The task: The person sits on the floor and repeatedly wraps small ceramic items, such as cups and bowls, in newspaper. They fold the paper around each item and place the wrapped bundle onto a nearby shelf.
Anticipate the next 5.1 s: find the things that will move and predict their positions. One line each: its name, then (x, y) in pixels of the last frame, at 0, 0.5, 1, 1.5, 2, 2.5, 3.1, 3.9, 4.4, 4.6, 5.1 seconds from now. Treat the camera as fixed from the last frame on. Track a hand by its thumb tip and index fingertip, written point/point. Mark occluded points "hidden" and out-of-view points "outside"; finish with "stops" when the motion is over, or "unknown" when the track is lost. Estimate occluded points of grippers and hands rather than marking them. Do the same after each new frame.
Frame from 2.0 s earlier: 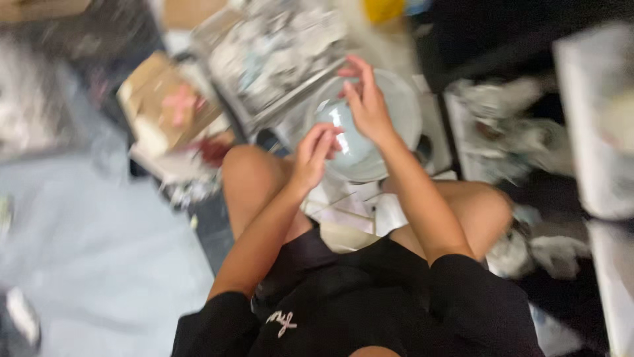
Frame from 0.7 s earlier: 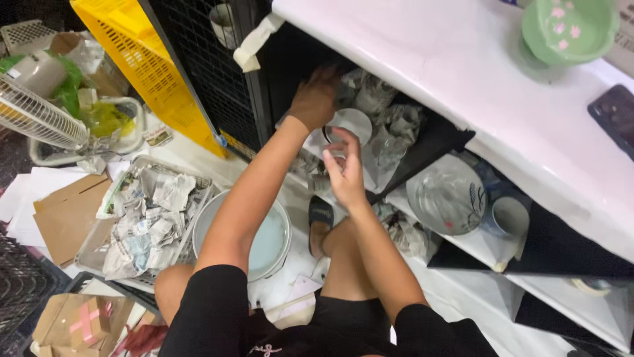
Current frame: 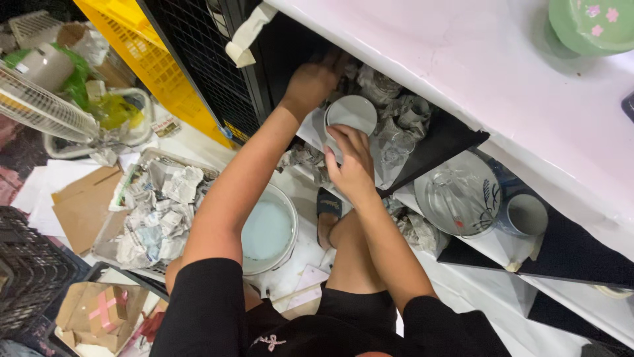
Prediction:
newspaper sheet with blue band: (349, 69) (312, 79) (223, 223) (217, 241) (234, 233) (255, 229) (227, 225) (219, 239) (238, 238) (238, 235) (283, 211)
left hand: (330, 76)/(342, 53) (287, 95)/(291, 60) (224, 221)/(220, 201) (219, 252)/(195, 232) (228, 240)/(218, 219) (233, 235)/(237, 218) (218, 238)/(210, 235) (214, 245)/(201, 247) (227, 245)/(235, 254) (237, 244)/(244, 252) (245, 162)/(257, 172)
right hand: (327, 148)/(328, 128) (325, 157)/(323, 139) (252, 221)/(244, 194) (236, 228)/(232, 224) (251, 231)/(248, 224) (280, 212)/(272, 212) (256, 204)/(251, 208) (244, 219)/(245, 225) (260, 212)/(262, 216) (261, 217)/(263, 222) (320, 217)/(313, 211)

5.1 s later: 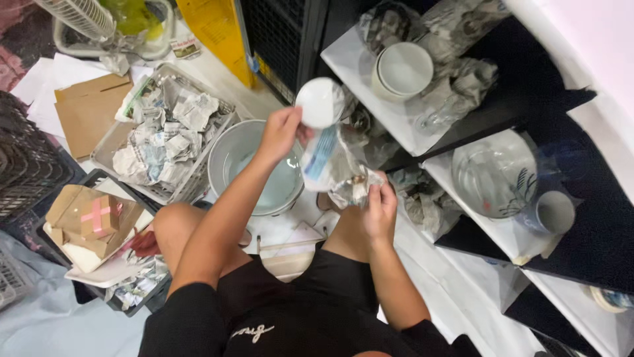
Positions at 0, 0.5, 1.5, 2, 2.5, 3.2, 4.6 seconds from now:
newspaper sheet with blue band: (339, 169) (348, 179) (262, 195) (257, 198) (271, 202) (278, 207) (264, 170)
small white ceramic dish: (320, 102) (357, 58) (379, 38) stops
left hand: (300, 108)/(310, 122) (343, 64)/(349, 83) (237, 177)/(241, 177) (236, 181)/(234, 170) (252, 182)/(253, 175) (263, 190)/(262, 178) (238, 168)/(236, 162)
right hand: (375, 181)/(365, 175) (391, 185)/(379, 178) (278, 203)/(273, 155) (266, 194)/(262, 166) (284, 166)/(281, 148) (289, 178)/(277, 165) (296, 173)/(305, 178)

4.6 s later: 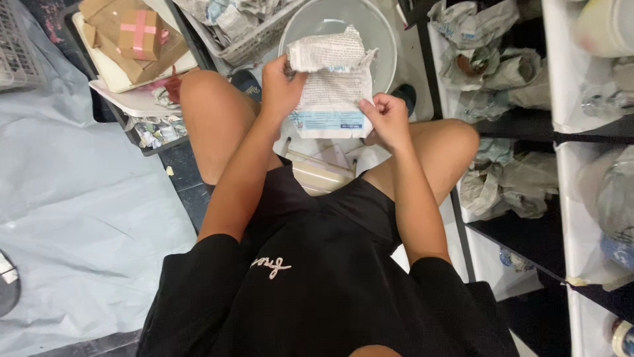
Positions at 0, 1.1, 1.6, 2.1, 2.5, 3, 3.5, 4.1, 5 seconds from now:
newspaper sheet with blue band: (332, 84) (332, 104) (336, 103) (336, 93) (344, 87) (340, 74) (337, 98) (344, 77) (335, 100)
left hand: (307, 68)/(308, 60) (318, 91)/(316, 77) (302, 88)/(317, 80) (293, 64)/(306, 58) (317, 76)/(316, 67) (324, 84)/(320, 63) (330, 83)/(324, 83) (323, 89)/(327, 75) (324, 110)/(329, 90)
right hand: (362, 103)/(368, 113) (357, 103)/(362, 78) (375, 85)/(375, 74) (378, 85)/(370, 81) (392, 77)/(388, 61) (361, 83)/(371, 73) (360, 98)/(360, 88) (366, 88)/(366, 79) (354, 98)/(357, 82)

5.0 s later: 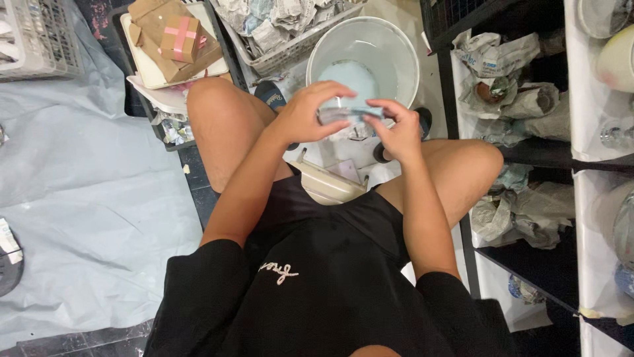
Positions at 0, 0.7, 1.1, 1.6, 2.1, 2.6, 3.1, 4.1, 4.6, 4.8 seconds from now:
newspaper sheet with blue band: (351, 116) (357, 114) (361, 108) (360, 119) (352, 124) (351, 116) (353, 102) (356, 108) stops
left hand: (340, 124)/(347, 106) (347, 114)/(347, 107) (352, 114)/(353, 110) (340, 112)/(353, 104) (351, 118)/(356, 106) (342, 118)/(343, 108) (350, 114)/(348, 103) (347, 111)/(354, 94) (338, 108)/(349, 109) (345, 112)/(350, 99)
right hand: (369, 116)/(372, 101) (377, 109)/(380, 99) (365, 116)/(367, 107) (371, 116)/(371, 107) (377, 125)/(367, 125) (361, 123)/(361, 115) (365, 110)/(371, 99) (363, 114)/(367, 105) (366, 117)/(365, 103) (365, 116)/(373, 99)

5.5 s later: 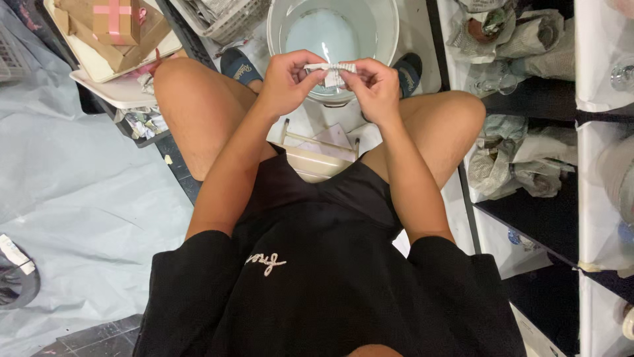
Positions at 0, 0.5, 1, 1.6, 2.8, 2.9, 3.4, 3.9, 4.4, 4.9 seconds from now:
newspaper sheet with blue band: (331, 72) (329, 81) outside hidden hidden hidden hidden hidden hidden hidden
crumpled newspaper sheet: hidden hidden hidden hidden outside outside outside outside (353, 65) (344, 80)
left hand: (325, 74)/(326, 69) (329, 76)/(332, 71) (296, 44)/(303, 24) (289, 50)/(289, 33) (360, 100)/(363, 69) (360, 100)/(364, 70) (362, 110)/(368, 80) (357, 107)/(363, 80) (332, 91)/(330, 61) (328, 73)/(328, 65)
right hand: (345, 74)/(343, 69) (345, 73)/(342, 70) outside (272, 28)/outside outside outside outside outside (384, 55)/(352, 46) (371, 70)/(347, 62)

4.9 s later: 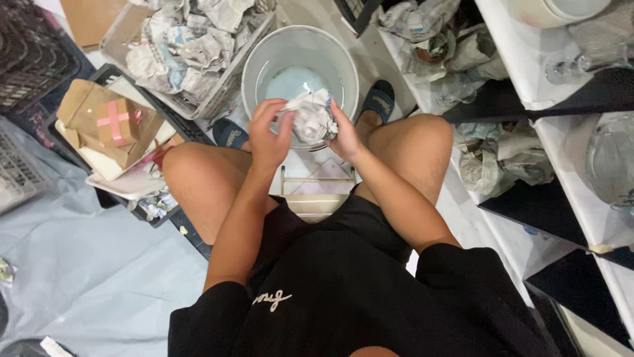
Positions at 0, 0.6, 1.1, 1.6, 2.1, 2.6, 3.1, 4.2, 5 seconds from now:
crumpled newspaper sheet: (310, 116) (322, 113) (314, 115) (330, 130) (408, 204) (464, 239) (530, 212) (428, 188) (304, 88)
white ceramic saucer: hidden hidden hidden hidden (414, 172) (559, 249) outside outside hidden
left hand: (292, 115)/(289, 109) (279, 135)/(295, 135) (295, 139)/(296, 117) (313, 122)/(309, 116) (376, 148)/(372, 145) (528, 213)/(529, 201) (468, 236)/(496, 196) (405, 175)/(420, 158) (255, 87)/(258, 72)
right hand: (334, 100)/(311, 99) (354, 88)/(329, 86) (349, 102)/(330, 98) (365, 132)/(361, 116) (441, 209)/(455, 190) (484, 246)/(502, 249) (579, 219)/(591, 220) (455, 178)/(505, 155) (359, 58)/(359, 55)

